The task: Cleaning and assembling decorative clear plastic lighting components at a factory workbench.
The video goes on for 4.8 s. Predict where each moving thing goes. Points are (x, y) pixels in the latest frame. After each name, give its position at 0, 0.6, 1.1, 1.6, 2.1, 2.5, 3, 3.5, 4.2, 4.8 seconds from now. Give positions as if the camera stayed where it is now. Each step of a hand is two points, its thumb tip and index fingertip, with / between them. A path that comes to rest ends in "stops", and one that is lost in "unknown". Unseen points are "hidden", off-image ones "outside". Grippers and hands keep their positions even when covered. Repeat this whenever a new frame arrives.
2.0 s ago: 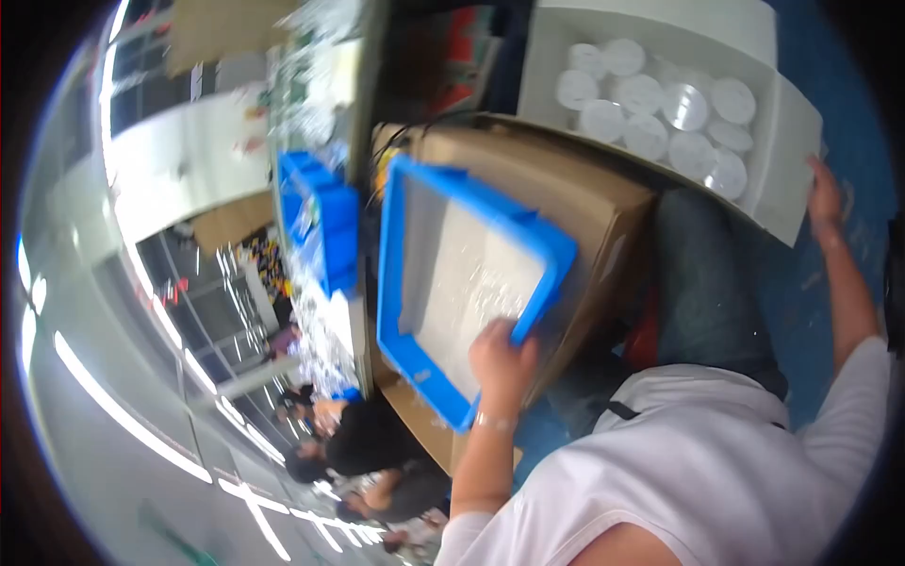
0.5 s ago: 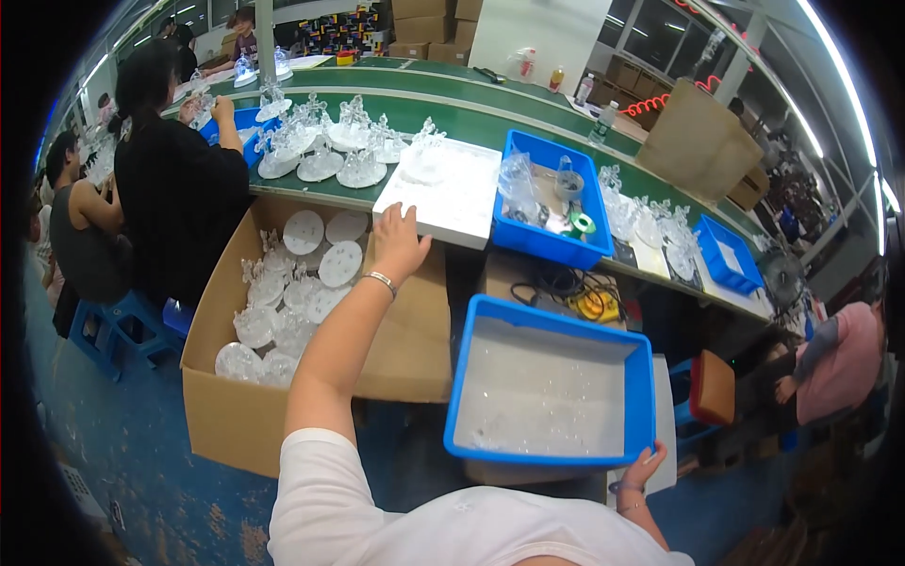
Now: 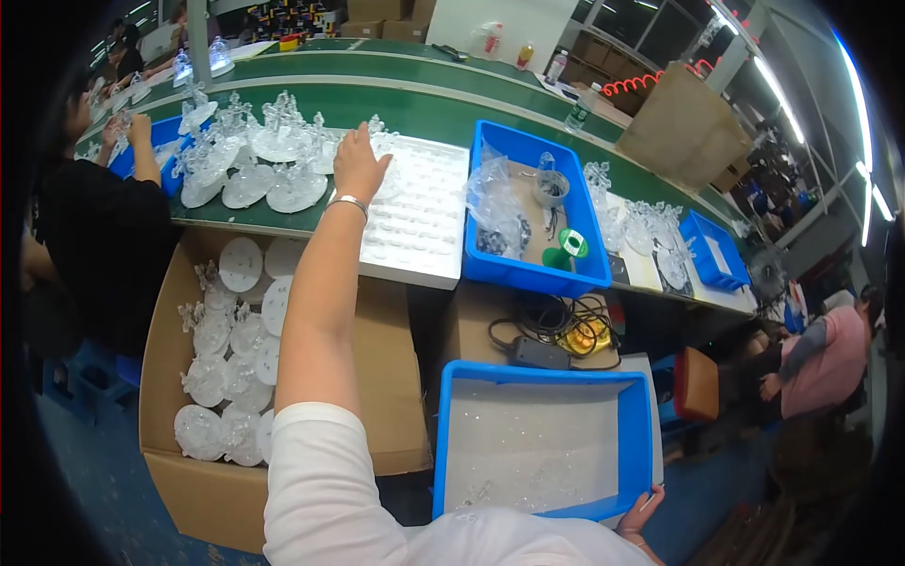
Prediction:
clear plastic ornament with round base: (376, 156) (391, 166) (658, 543) (660, 530) (628, 494) (635, 475) (614, 459) (623, 454) (645, 500) (653, 498)
thin wooden stick: hidden hidden (650, 516) (655, 516) (630, 492) (645, 471) (623, 466) (623, 471) (633, 491) (637, 533)
left hand: (384, 157)/(361, 126) (366, 130)/(364, 123) (614, 496)/(635, 496) (631, 506)/(657, 488) (593, 489)/(617, 473) (597, 474)/(633, 436) (584, 470)/(612, 428) (575, 479)/(630, 439) (596, 486)/(634, 457) (606, 463)/(627, 431)
right hand: (646, 491)/(651, 484) (633, 489)/(638, 482) (647, 491)/(678, 478) (640, 513)/(655, 504) (618, 489)/(624, 483) (632, 460)/(637, 458) (609, 460)/(619, 449) (607, 466)/(621, 451) (625, 487)/(635, 473) (641, 506)/(655, 492)

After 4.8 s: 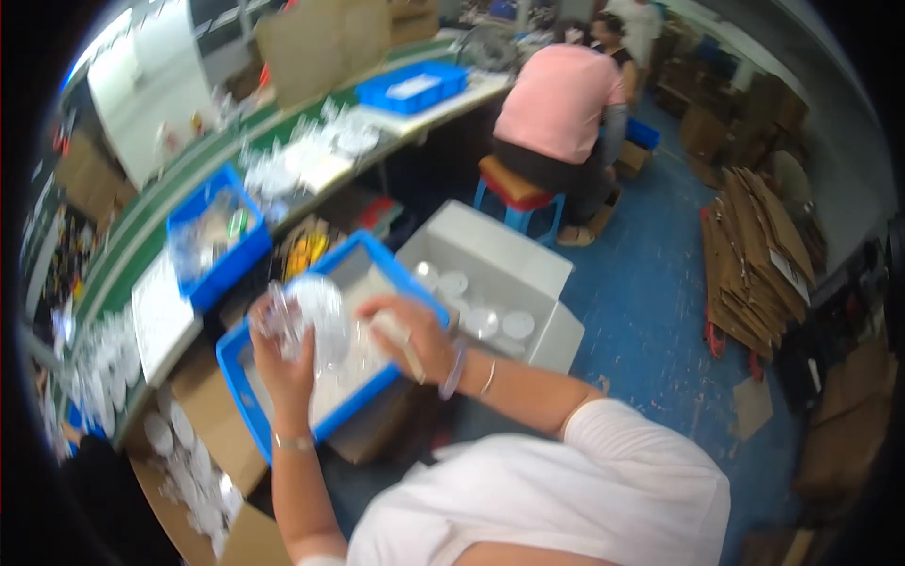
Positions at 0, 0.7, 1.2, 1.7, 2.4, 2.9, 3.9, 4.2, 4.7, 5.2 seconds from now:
thin wooden stick: (409, 354) (399, 270) (392, 265) (383, 281) (382, 288) stops
left hand: (304, 327)/(270, 296) (311, 325)/(291, 304) (318, 329)/(306, 306) (317, 329)/(307, 306) (315, 326)/(301, 304) (315, 326)/(302, 305) (318, 328)/(305, 305) (315, 326)/(303, 306) stops
right hand: (371, 330)/(365, 310) (383, 258)/(385, 265) (382, 248)/(381, 266) (366, 262)/(375, 289) (363, 272)/(373, 299) (365, 268)/(374, 294) (370, 272)/(379, 297) (369, 270)/(377, 295) (367, 278)/(377, 301) (365, 277)/(372, 301)

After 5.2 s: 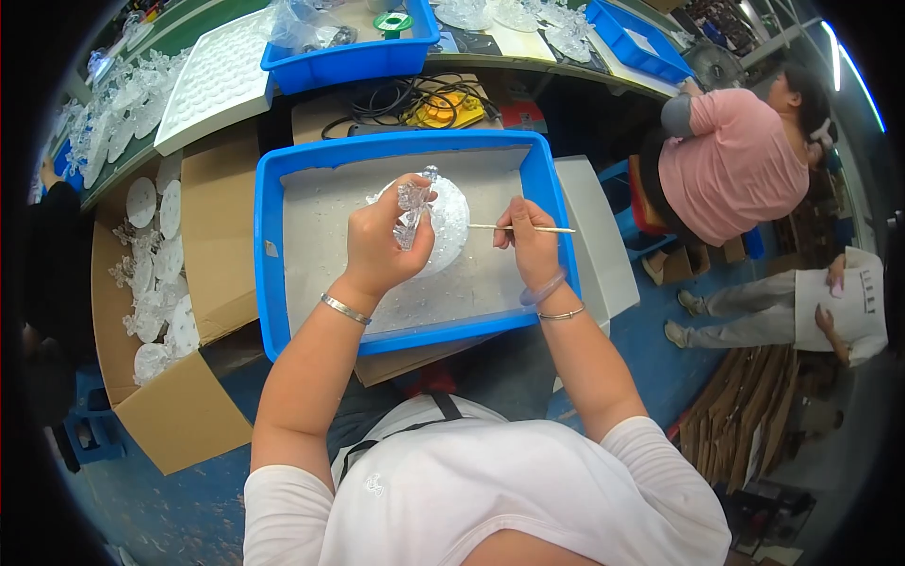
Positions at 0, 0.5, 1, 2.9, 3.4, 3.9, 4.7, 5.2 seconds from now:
clear plastic ornament with round base: (428, 219) (425, 220) (425, 218) (418, 221) (416, 219) (397, 217) (336, 253) (341, 272)
thin wooden stick: (520, 228) (520, 228) (526, 227) (523, 227) (521, 220) (503, 257) (486, 306) (496, 311)
left hand: (422, 215)/(425, 180) (419, 213)/(421, 181) (416, 211)/(418, 179) (399, 210)/(401, 180) (404, 207)/(406, 178) (380, 199)/(379, 169) (351, 277)/(341, 258) (349, 283)/(336, 256)
right hand: (518, 199)/(502, 226) (516, 199)/(500, 226) (533, 198)/(511, 226) (525, 196)/(504, 224) (524, 190)/(505, 216) (489, 233)/(475, 236) (477, 295)/(484, 304) (483, 298)/(492, 308)

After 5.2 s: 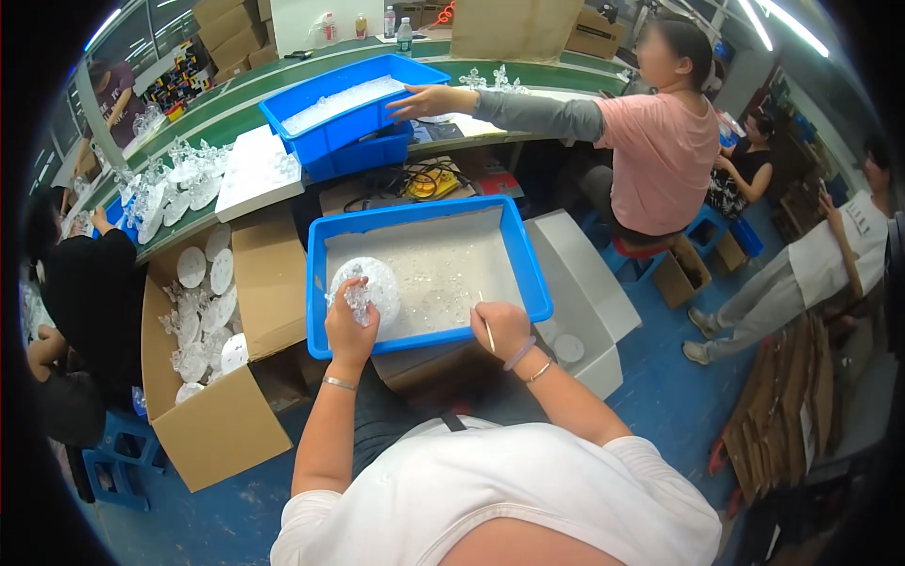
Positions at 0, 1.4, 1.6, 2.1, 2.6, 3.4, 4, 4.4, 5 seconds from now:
clear plastic ornament with round base: (362, 293) (369, 306) (367, 305) (366, 307) (389, 318) (397, 312) (405, 306) (414, 306) (416, 308)
thin wooden stick: (486, 323) (486, 332) (484, 331) (484, 331) (492, 343) (505, 319) (505, 306) (506, 302) (500, 296)
left hand: (369, 304)/(358, 279) (365, 322)/(350, 291) (363, 321)/(348, 290) (365, 321)/(349, 290) (386, 333)/(365, 302) (410, 334)/(388, 307) (422, 326)/(392, 288) (428, 330)/(402, 293) (427, 332)/(404, 298)
right hand: (474, 313)/(483, 322) (474, 323)/(482, 330) (472, 322)/(481, 330) (473, 322)/(481, 332) (476, 333)/(483, 341) (488, 303)/(485, 308) (490, 294)/(478, 296) (489, 285)/(475, 290) (483, 284)/(473, 286)

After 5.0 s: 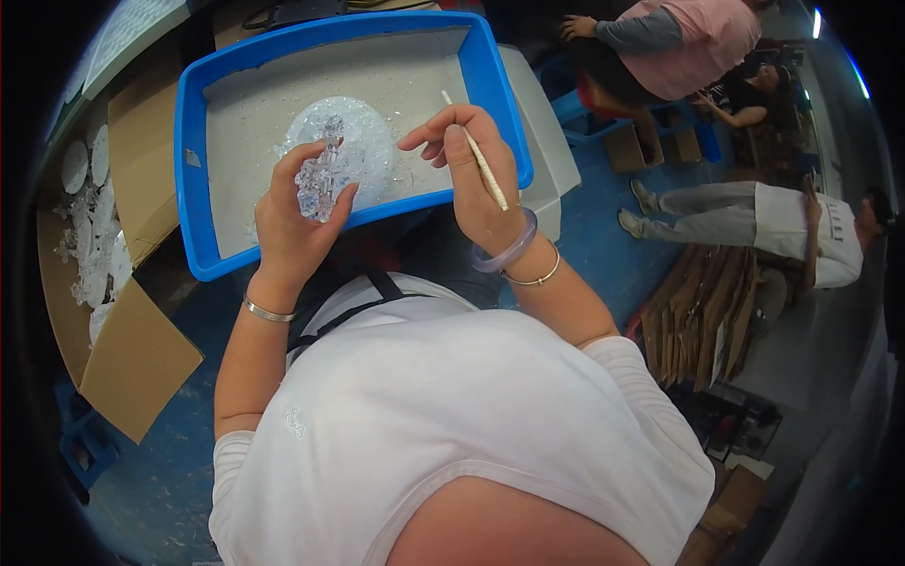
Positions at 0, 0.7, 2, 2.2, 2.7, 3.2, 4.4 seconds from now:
clear plastic ornament with round base: (337, 156) (330, 159) (407, 145) (409, 142) (407, 153) (418, 152) (406, 153)
thin wooden stick: (475, 150) (473, 150) (474, 148) (475, 142) (459, 144) (466, 143) (449, 145)
left hand: (352, 189)/(319, 143) (355, 182)/(352, 142) (216, 137)/(283, 66) (206, 130)/(258, 117) (213, 104)/(248, 172) unknown
right hand: (452, 129)/(431, 129) (447, 139)/(429, 149) (450, 139)/(453, 135) (448, 133)/(452, 131) (441, 134)/(445, 130) (444, 133)/(447, 130) (431, 138)/(436, 133)

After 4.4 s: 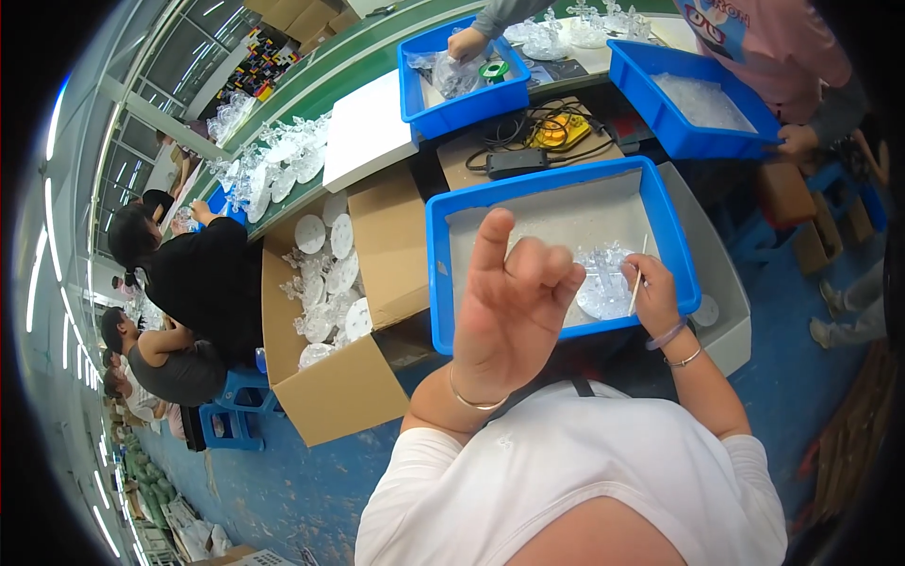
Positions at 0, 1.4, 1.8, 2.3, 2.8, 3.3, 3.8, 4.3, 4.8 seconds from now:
thin wooden stick: (638, 275) (644, 275) (645, 275) (645, 275) (644, 269) (657, 260) (650, 264) stops
left hand: (429, 292)/(493, 199) (525, 426)/(634, 394) (509, 438)/(648, 435) (429, 431)/(600, 473) (418, 444)/(602, 490) (339, 315)/(369, 260) (331, 294)/(341, 249) (380, 283)/(358, 259) (387, 270)/(368, 243)
right hand: (624, 269)/(628, 264) (629, 266)/(632, 261) (632, 266)/(633, 262) (632, 266)/(633, 263) (630, 261)/(631, 260) (642, 253)/(640, 255) (636, 256)/(635, 257) stops

